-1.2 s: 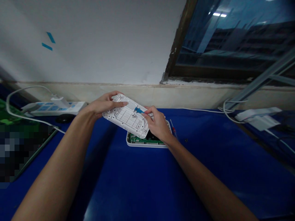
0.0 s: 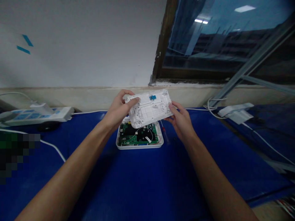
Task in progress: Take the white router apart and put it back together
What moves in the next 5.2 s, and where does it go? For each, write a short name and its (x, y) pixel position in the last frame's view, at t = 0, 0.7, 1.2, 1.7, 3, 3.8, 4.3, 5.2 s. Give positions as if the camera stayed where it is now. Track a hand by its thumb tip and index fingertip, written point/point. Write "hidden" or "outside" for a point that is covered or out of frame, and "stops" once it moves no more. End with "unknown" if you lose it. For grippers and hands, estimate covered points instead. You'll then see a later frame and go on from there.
white router cover: (148, 108) (181, 122) stops
white router base shell: (140, 136) (144, 133) (144, 136) (141, 135) (131, 125) (134, 131) (135, 132) (137, 135)
small red-handled screwdriver: (165, 131) (165, 131) (165, 131) (164, 129) (165, 128) (173, 127) (162, 132) hidden
left hand: (142, 99)/(136, 95) (159, 148)/(162, 120) (153, 140)/(155, 117) (136, 153)/(148, 120) (127, 138)/(140, 109) (134, 140)/(142, 113) (135, 142)/(144, 115) (137, 146)/(144, 117)
right hand: (168, 104)/(167, 102) (193, 119)/(196, 118) (185, 110)/(183, 107) (165, 131)/(164, 125) (161, 131)/(154, 128) (170, 132)/(165, 130) (160, 129)/(160, 130) (150, 125)/(150, 126)

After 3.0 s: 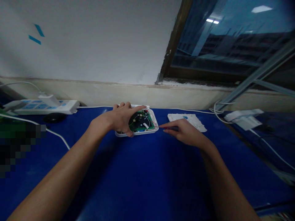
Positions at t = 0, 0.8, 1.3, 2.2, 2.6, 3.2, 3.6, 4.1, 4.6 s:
white router base shell: (137, 122) (141, 129) (142, 130) (145, 132) (141, 136) stops
green circuit board: (138, 122) (138, 122) (138, 122) (145, 132) (143, 126) (142, 122) (144, 118) (144, 128) (140, 133)
small red-handled screwdriver: (170, 128) (178, 128) (165, 132) hidden hidden hidden hidden hidden hidden
left hand: (131, 135)/(145, 107) (138, 137)/(147, 111) (139, 139)/(149, 113) (141, 144)/(149, 115) (141, 123)/(140, 118) (137, 119)/(137, 115) (140, 116)/(142, 110) (131, 120)/(138, 110) (128, 129)/(138, 116)
right hand: (166, 131)/(159, 127) (176, 132)/(170, 130) (164, 129)/(164, 130) (154, 124)/(155, 125) (159, 119)/(156, 119) (155, 121)/(154, 115) (152, 133)/(155, 131) (157, 127)/(151, 121) (153, 126)/(151, 113)

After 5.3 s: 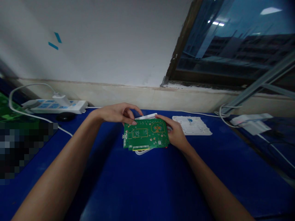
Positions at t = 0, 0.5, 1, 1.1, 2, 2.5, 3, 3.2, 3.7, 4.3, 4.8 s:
green circuit board: (146, 134) (147, 139) (148, 121) (149, 120) (143, 122) (142, 122) (141, 123) (142, 124) (143, 129) (146, 127) (146, 127)
left hand: (137, 125)/(143, 117) (139, 126)/(144, 120) (141, 115)/(142, 117) (135, 96)/(139, 117) (145, 115)/(138, 120) (145, 115)/(138, 119) (143, 116)/(137, 119) (143, 117)/(140, 121) (145, 120)/(144, 123) (145, 120)/(147, 118) (145, 119)/(147, 118)
right hand: (158, 129)/(155, 115) (157, 131)/(151, 123) (157, 127)/(158, 133) (157, 125)/(162, 135) (158, 123)/(161, 121) (160, 121)/(160, 124) (160, 120)/(161, 120) (165, 117)/(164, 115) (164, 125)/(163, 123) (162, 123)/(161, 123) (160, 123)/(160, 121)

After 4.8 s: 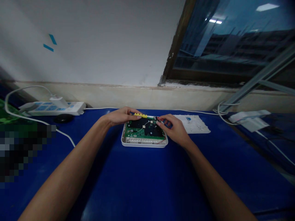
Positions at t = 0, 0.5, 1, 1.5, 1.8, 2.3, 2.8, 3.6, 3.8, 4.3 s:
green circuit board: (144, 127) (144, 132) stops
left hand: (143, 118)/(145, 118) (143, 123)/(145, 122) (131, 114)/(132, 114) (133, 123)/(133, 124) (131, 128)/(133, 125) (129, 134)/(132, 124) (128, 134)/(132, 124) (128, 133)/(132, 123) (128, 132)/(132, 122) (147, 141)/(150, 118)
right hand: (158, 122)/(158, 120) (156, 126)/(156, 125) (157, 125)/(157, 127) (158, 126)/(157, 128) (158, 126)/(157, 128) (156, 126)/(156, 126) (156, 126)/(155, 127) (157, 125)/(158, 125) (157, 125)/(157, 123) (165, 127)/(167, 125)

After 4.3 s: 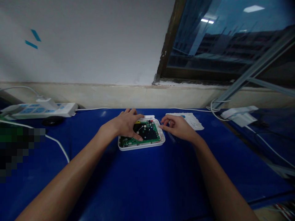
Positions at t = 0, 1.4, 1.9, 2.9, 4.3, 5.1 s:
white router cover: (185, 120) (181, 122) (180, 121) (161, 112) (121, 125) (120, 131)
white router base shell: (142, 133) (141, 134) (141, 134) (141, 140) stops
blue fiber connector with thin white cable: hidden hidden hidden hidden (161, 133) (160, 119)
left hand: (142, 141)/(145, 117) (145, 139)/(152, 122) (146, 138)/(152, 124) (155, 114)/(153, 103) (109, 125)/(110, 117) (111, 128)/(111, 115)
right hand: (160, 126)/(162, 124) (173, 121)/(176, 117) (182, 119)/(183, 116) (163, 113)/(166, 117) (163, 131)/(156, 128) (156, 123)/(156, 128)

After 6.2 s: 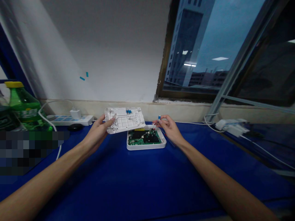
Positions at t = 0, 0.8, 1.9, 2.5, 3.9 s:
white router cover: (125, 119) (133, 128) (135, 130) (136, 130) (131, 127)
blue fiber connector with thin white cable: (159, 118) (147, 124) (145, 124) (145, 124) (147, 123)
left hand: (118, 119)/(117, 113) (127, 126)/(127, 120) (128, 127)/(129, 120) (129, 127)/(130, 120) (124, 124)/(125, 119)
right hand: (159, 120)/(160, 119) (150, 127)/(148, 128) (149, 126)/(148, 125) (149, 124)/(148, 124) (151, 126)/(146, 124)

